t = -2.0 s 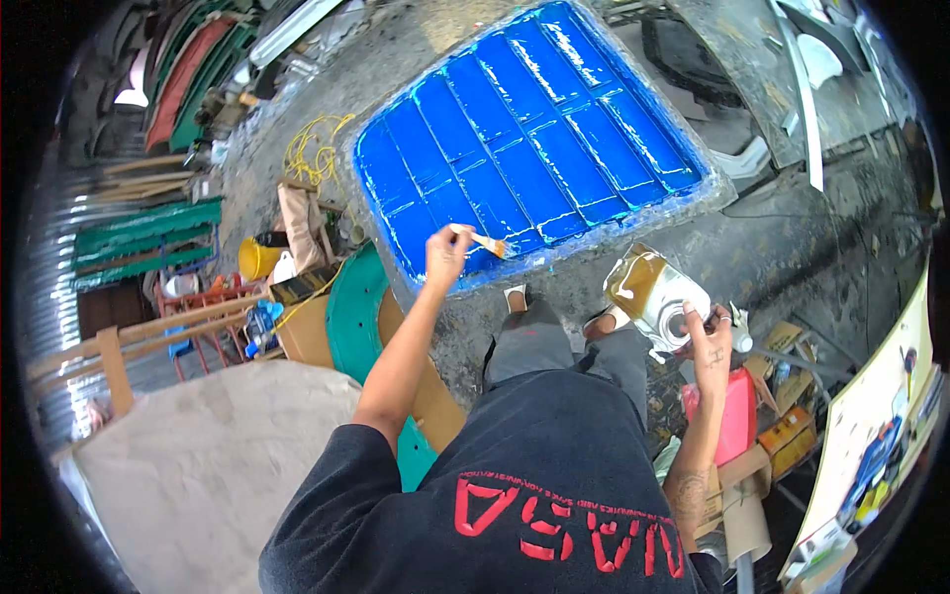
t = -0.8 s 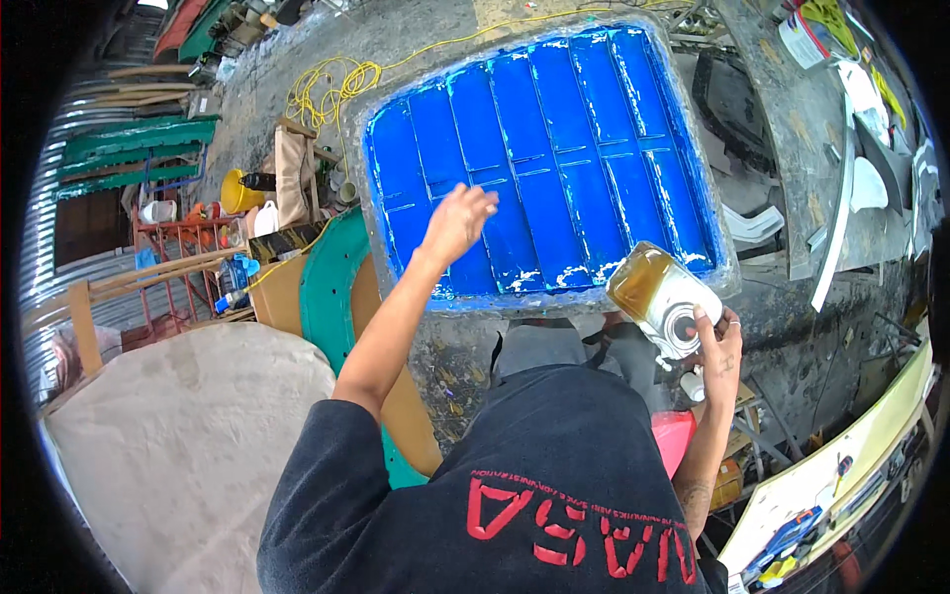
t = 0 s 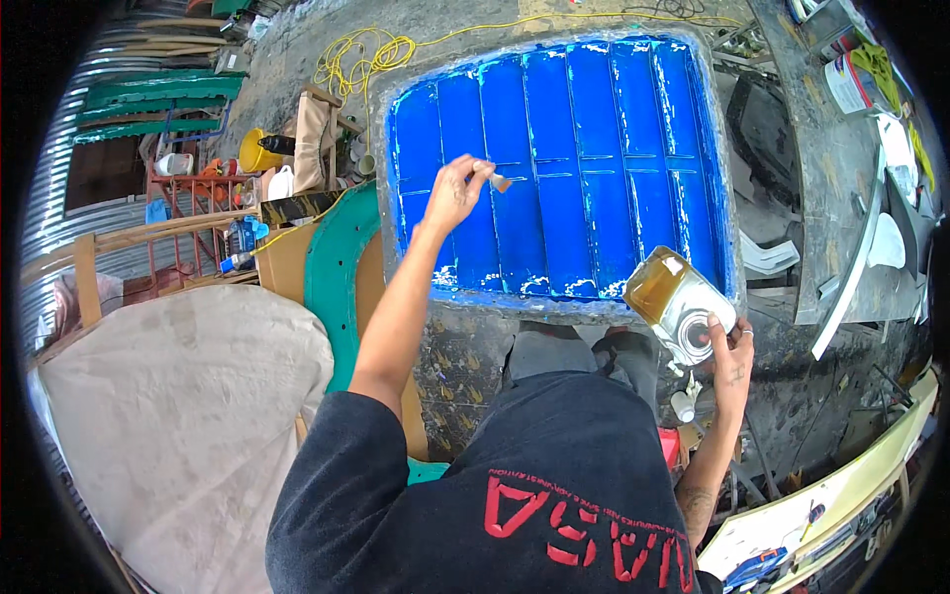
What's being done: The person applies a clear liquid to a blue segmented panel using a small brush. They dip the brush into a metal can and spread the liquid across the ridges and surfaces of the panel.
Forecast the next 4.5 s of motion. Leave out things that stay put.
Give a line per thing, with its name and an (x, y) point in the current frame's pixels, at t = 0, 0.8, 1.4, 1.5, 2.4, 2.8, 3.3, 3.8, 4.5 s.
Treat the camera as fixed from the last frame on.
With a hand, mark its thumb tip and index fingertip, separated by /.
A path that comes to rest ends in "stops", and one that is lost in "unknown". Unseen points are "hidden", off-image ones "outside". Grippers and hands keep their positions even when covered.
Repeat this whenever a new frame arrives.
small paintbrush with pale handle: (490, 175) (464, 186) (465, 185) (478, 173) (481, 216) (472, 183) (519, 261) (565, 278) (549, 278)
cut-open metal can: (680, 304) (674, 295) (677, 298) (680, 301) (673, 297) (670, 293) (662, 306) (637, 309) (696, 334)
left hand: (488, 169)/(491, 169) (443, 184)/(451, 183) (451, 175)/(455, 181) (471, 169)/(474, 169) (479, 230)/(491, 216) (473, 182)/(482, 185) (511, 263)/(516, 255) (556, 271)/(564, 267) (539, 272)/(539, 269)
right hand: (713, 317)/(728, 314) (709, 305)/(729, 299) (713, 312)/(731, 303) (715, 315)/(732, 308) (709, 310)/(726, 306) (707, 306)/(723, 298) (691, 318)/(707, 317) (660, 314)/(688, 301) (725, 345)/(732, 337)

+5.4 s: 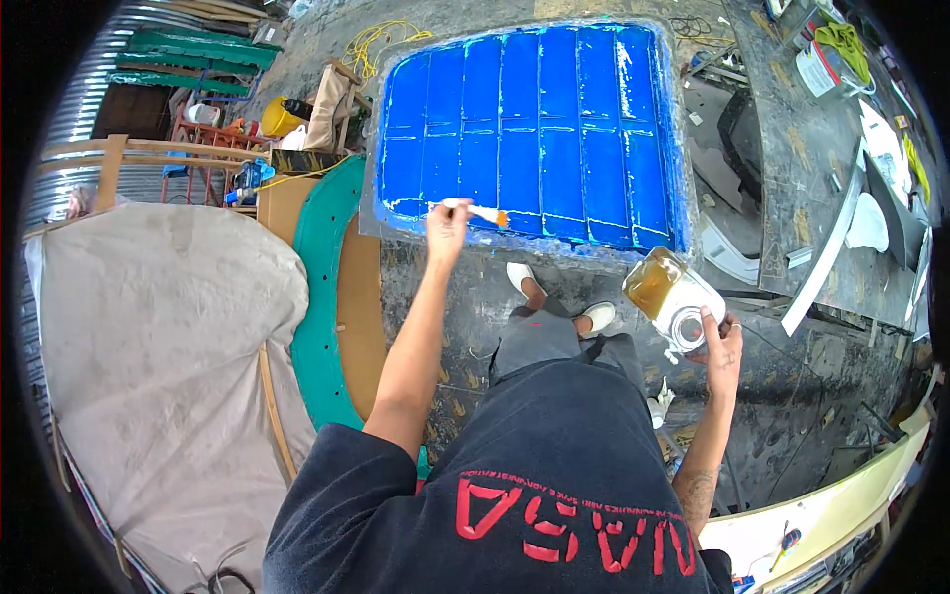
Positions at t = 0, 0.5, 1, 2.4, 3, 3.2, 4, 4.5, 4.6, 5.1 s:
small paintbrush with pale handle: (481, 211) (495, 220) (496, 178) (501, 166) (492, 126) (479, 130) (494, 120) (498, 152) (498, 170) (497, 212)
cut-open metal can: (674, 300) (664, 296) (642, 287) (615, 283) (617, 285) (618, 286) (627, 292) (641, 292) (643, 291) (649, 283)
left hand: (464, 200)/(470, 201) (494, 227)/(504, 223) (486, 191)/(496, 188) (500, 159)/(504, 160) (477, 115)/(485, 117) (467, 119)/(473, 122) (493, 126)/(499, 118) (496, 166)/(506, 161) (494, 181)/(502, 179) (501, 227)/(512, 213)
right hand: (705, 309)/(714, 311) (695, 306)/(710, 309) (672, 301)/(687, 312) (640, 298)/(662, 319) (643, 302)/(660, 319) (644, 303)/(663, 319) (650, 312)/(671, 329) (670, 312)/(688, 322) (673, 310)/(693, 317) (681, 295)/(701, 295)

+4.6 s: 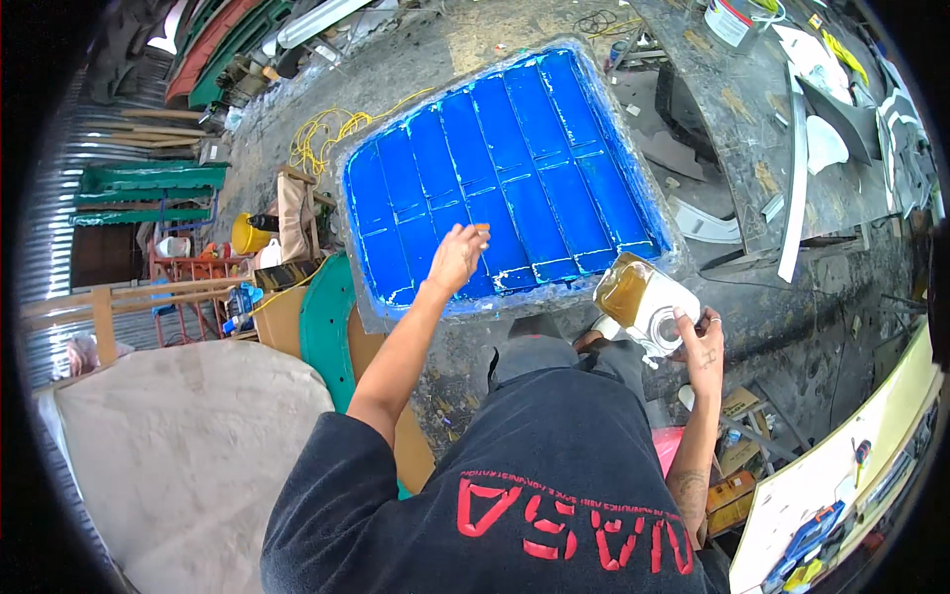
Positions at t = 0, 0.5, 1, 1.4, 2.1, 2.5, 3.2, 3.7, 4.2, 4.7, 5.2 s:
small paintbrush with pale handle: (479, 235) (492, 276) (484, 278) (468, 245) (449, 238) (480, 276) (479, 256) (483, 282) (452, 205) (469, 230) (484, 264)
cut-open metal can: (647, 303) (650, 293) (631, 290) (607, 288) (550, 290) (530, 292) (544, 301) (580, 319) (583, 312) (586, 316) (592, 320)
left hand: (479, 246)/(485, 241) (500, 288)/(507, 272) (476, 274)/(481, 272) (469, 255)/(473, 244) (437, 235)/(445, 232) (476, 275)/(483, 271) (466, 248)/(475, 247) (482, 295)/(487, 284) (452, 213)/(455, 206) (462, 225)/(468, 226) (480, 280)/(486, 268)
right hand: (680, 311)/(699, 307) (683, 294)/(700, 284) (663, 287)/(677, 282) (633, 291)/(660, 290) (567, 292)/(604, 296) (542, 293)/(586, 294) (563, 302)/(595, 308) (601, 326)/(629, 334) (604, 321)/(628, 326) (608, 325)/(632, 329) (614, 331)/(638, 337)

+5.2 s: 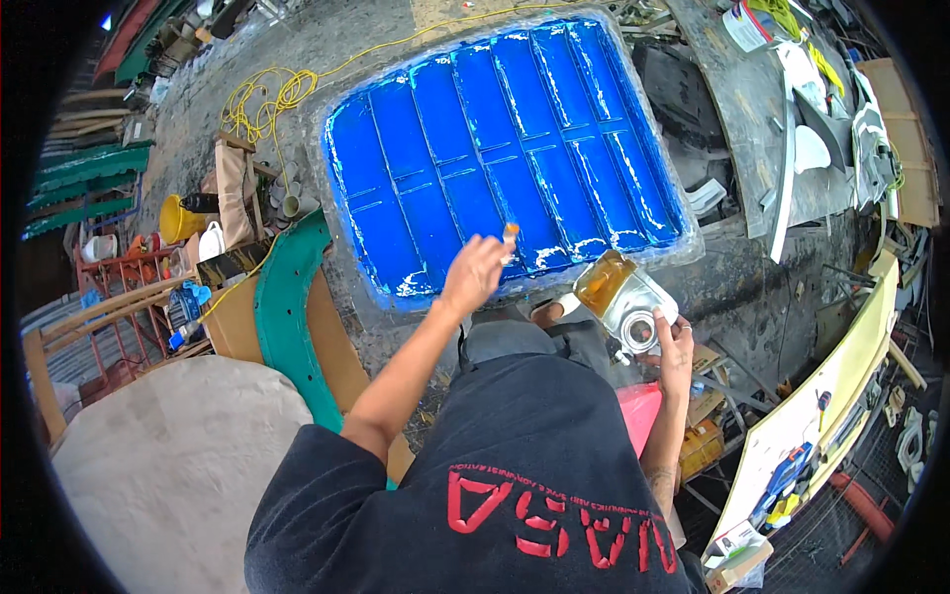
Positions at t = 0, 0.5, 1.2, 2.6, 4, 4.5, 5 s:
small paintbrush with pale handle: (508, 244) (521, 269) (458, 262) (450, 159) (463, 214) (608, 278) (589, 260)
cut-open metal can: (626, 300) (630, 282) (637, 264) (606, 302) (606, 304) (628, 301) (653, 282)
left hand: (502, 261)/(511, 248) (512, 295)/(527, 280) (444, 252)/(445, 252) (449, 143)/(449, 149) (457, 226)/(471, 217) (612, 286)/(619, 279) (570, 249)/(576, 249)
right hand: (659, 312)/(666, 313) (663, 286)/(668, 285) (666, 263)/(674, 260) (637, 315)/(649, 320) (637, 317)/(644, 326) (650, 312)/(667, 317) (680, 286)/(694, 281)

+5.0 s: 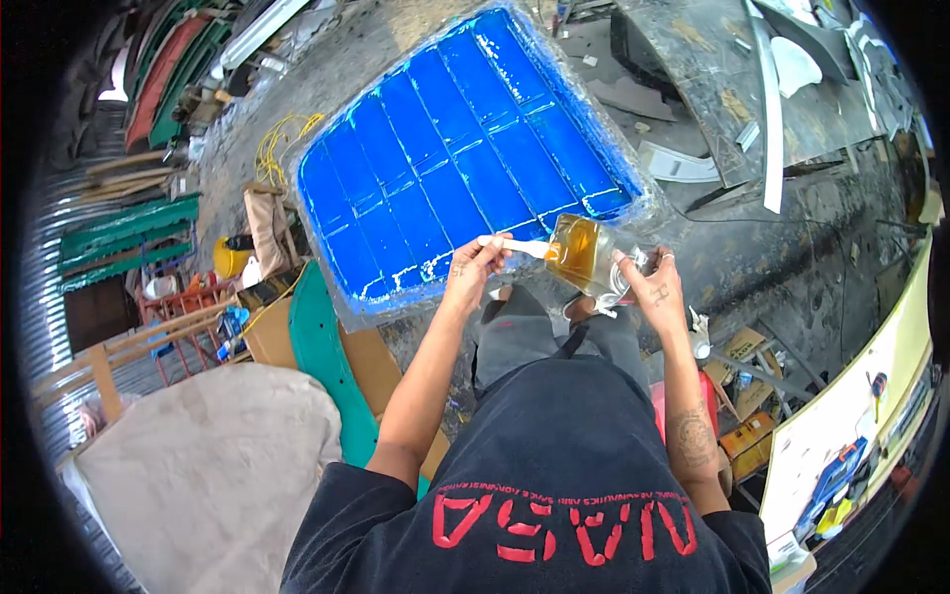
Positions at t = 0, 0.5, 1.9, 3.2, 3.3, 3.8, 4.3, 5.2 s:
small paintbrush with pale handle: (522, 247) (487, 251) (499, 232) (449, 215) (450, 204) (514, 216) (520, 233) (536, 247)
cut-open metal can: (594, 258) (600, 251) (661, 257) (661, 248) (665, 249) (657, 250) (663, 245) (684, 243)
left hand: (497, 239)/(509, 237) (462, 248)/(472, 244) (482, 225)/(487, 226) (435, 211)/(440, 209) (434, 198)/(441, 196) (501, 206)/(508, 208) (513, 241)/(514, 231) (532, 283)/(540, 255)
right hand: (618, 257)/(656, 251) (625, 246)/(653, 243) (693, 256)/(706, 254) (694, 251)/(707, 255) (699, 256)/(712, 262) (690, 256)/(706, 265) (697, 248)/(716, 249) (719, 240)/(730, 231)

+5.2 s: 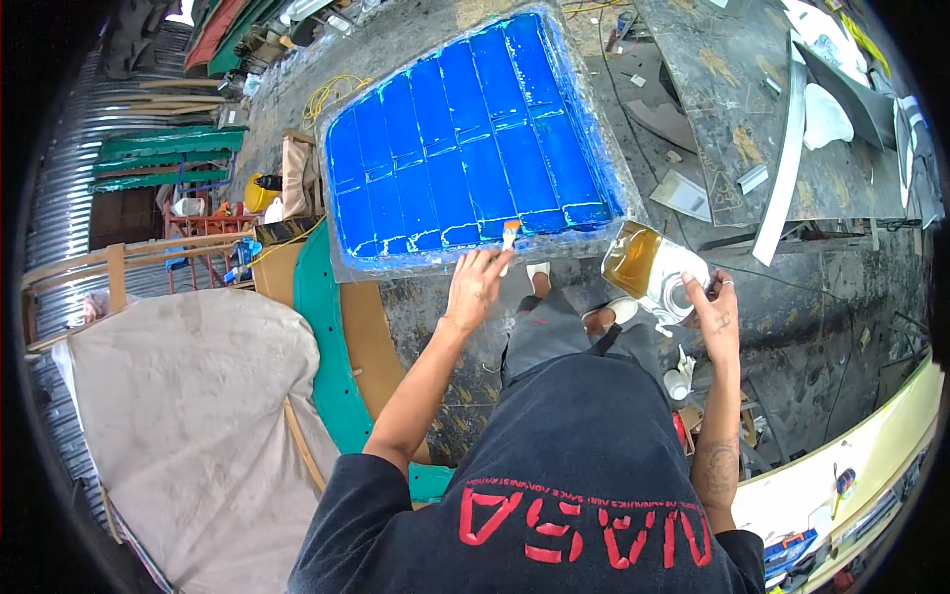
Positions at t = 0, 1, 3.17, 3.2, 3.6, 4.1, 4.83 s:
small paintbrush with pale handle: (508, 242) (517, 216) (505, 160) (511, 168) (512, 174) (514, 174) (476, 130)
cut-open metal can: (655, 272) (625, 254) (647, 290) (647, 291) (649, 296) (640, 298) (636, 293)
left hand: (497, 274)/(510, 250) (514, 232)/(518, 225) (503, 168)/(509, 167) (507, 188)/(515, 186) (510, 166)/(515, 166) (513, 182)/(519, 182) (467, 118)/(473, 121)
right hand: (687, 276)/(711, 272) (653, 258)/(684, 268) (675, 309)/(692, 319) (676, 311)/(692, 321) (678, 314)/(692, 324) (668, 319)/(680, 328) (665, 310)/(680, 322)

